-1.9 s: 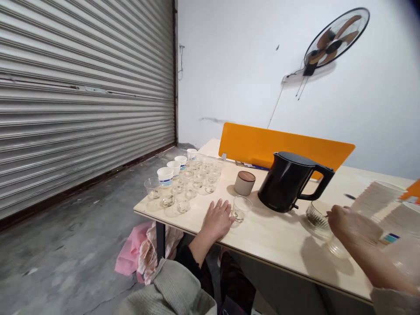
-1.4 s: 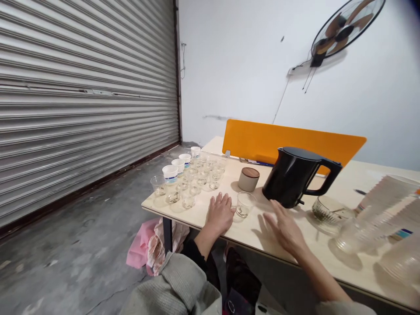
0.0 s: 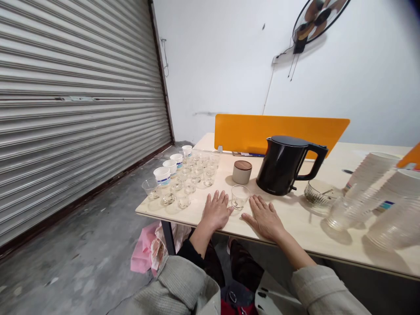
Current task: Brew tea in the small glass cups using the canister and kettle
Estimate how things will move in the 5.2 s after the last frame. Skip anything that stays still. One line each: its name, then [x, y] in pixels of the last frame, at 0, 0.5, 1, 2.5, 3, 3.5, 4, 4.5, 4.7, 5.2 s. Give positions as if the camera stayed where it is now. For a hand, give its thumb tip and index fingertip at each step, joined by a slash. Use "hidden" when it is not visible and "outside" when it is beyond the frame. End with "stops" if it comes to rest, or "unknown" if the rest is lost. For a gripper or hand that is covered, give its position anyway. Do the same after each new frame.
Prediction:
small clear cup: [238, 198] [238, 198] [238, 198] [238, 196] [207, 185] [202, 186] stops
left hand: [233, 207]/[228, 196] [229, 207]/[228, 196] [227, 207]/[228, 196] [234, 225]/[234, 216] [237, 226]/[232, 218] [236, 226]/[232, 217] [236, 227]/[233, 217] [234, 227]/[233, 216] [233, 226]/[234, 216] [231, 226]/[233, 217]

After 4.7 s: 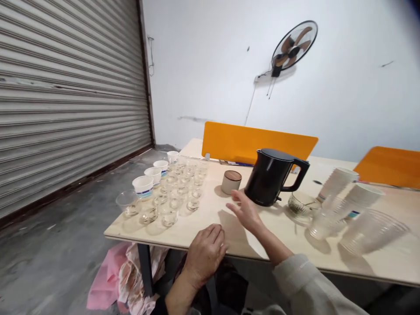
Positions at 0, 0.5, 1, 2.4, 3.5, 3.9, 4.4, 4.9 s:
small clear cup: hidden hidden [325, 223] [328, 223] [234, 203] stops
right hand: [228, 203]/[230, 192] [332, 218]/[331, 220] [330, 220]/[330, 225] [339, 218]/[340, 225] [237, 204]/[236, 208] [235, 205]/[232, 202] [241, 179]/[243, 175] [227, 179]/[233, 170]

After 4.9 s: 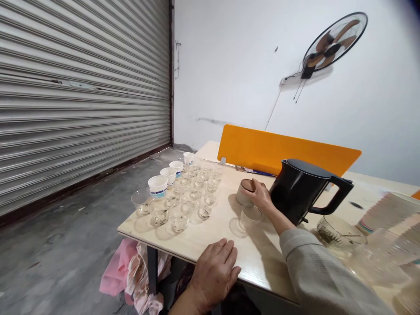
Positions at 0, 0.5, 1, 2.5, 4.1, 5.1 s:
long gold spoon: [346, 236] [346, 236] [346, 236] [346, 236] [301, 242] [280, 247]
beige ceramic tea canister: [245, 195] [269, 194] [253, 251] [255, 252] stops
round wooden lid: [249, 186] [282, 184] [261, 241] [296, 264] [305, 265] [305, 265]
left hand: [238, 268]/[238, 250] [238, 267]/[239, 249] [261, 280]/[244, 228] [261, 274]/[248, 230] stops
right hand: [243, 189]/[251, 180] [270, 190]/[281, 172] [257, 253]/[259, 224] [294, 263]/[300, 245] [341, 246]/[331, 240] [294, 243]/[288, 247]

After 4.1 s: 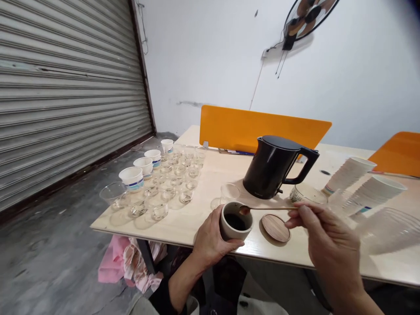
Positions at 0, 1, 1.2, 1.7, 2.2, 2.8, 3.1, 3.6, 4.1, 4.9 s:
long gold spoon: [269, 209] [251, 216] [251, 219] [256, 209] [256, 206] [267, 185] [248, 189] [285, 182] [309, 196] [307, 197]
right hand: [300, 208]/[294, 204] [262, 211]/[258, 215] [264, 212]/[259, 217] [279, 200]/[275, 203] [279, 199]/[277, 201] [288, 182]/[288, 186] [266, 181]/[263, 183] [315, 186]/[309, 185] [317, 193]/[312, 195] [312, 198]/[317, 192]

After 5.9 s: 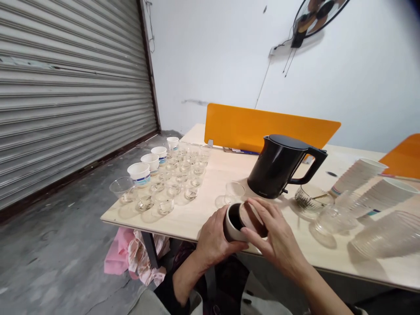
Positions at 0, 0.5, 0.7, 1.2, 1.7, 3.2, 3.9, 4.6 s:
beige ceramic tea canister: [236, 224] [234, 225] [235, 223] [263, 179] [237, 170] [233, 173] stops
round wooden lid: [253, 218] [238, 219] [239, 219] [277, 171] [240, 162] [235, 165] stops
left hand: [247, 245]/[232, 206] [247, 240]/[232, 205] [249, 243]/[233, 204] [249, 253]/[241, 225] [246, 247]/[240, 227] [226, 209]/[228, 211] [228, 209]/[228, 213] [231, 186]/[232, 190]
right hand: [247, 226]/[248, 200] [232, 232]/[231, 202] [233, 231]/[232, 201] [265, 178]/[273, 154] [233, 166]/[239, 154] [267, 214]/[266, 205] [267, 217]/[264, 209] [267, 218]/[263, 211]

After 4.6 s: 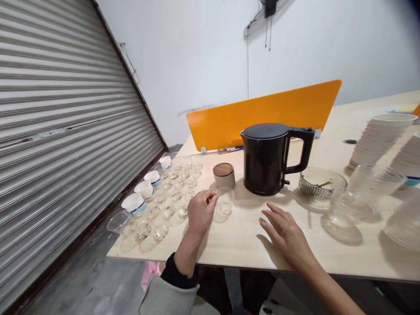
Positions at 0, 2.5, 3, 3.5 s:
black electric kettle: [266, 159] [300, 211] [289, 223] [276, 238]
left hand: [216, 194]/[218, 198] [291, 257]/[252, 196] unknown

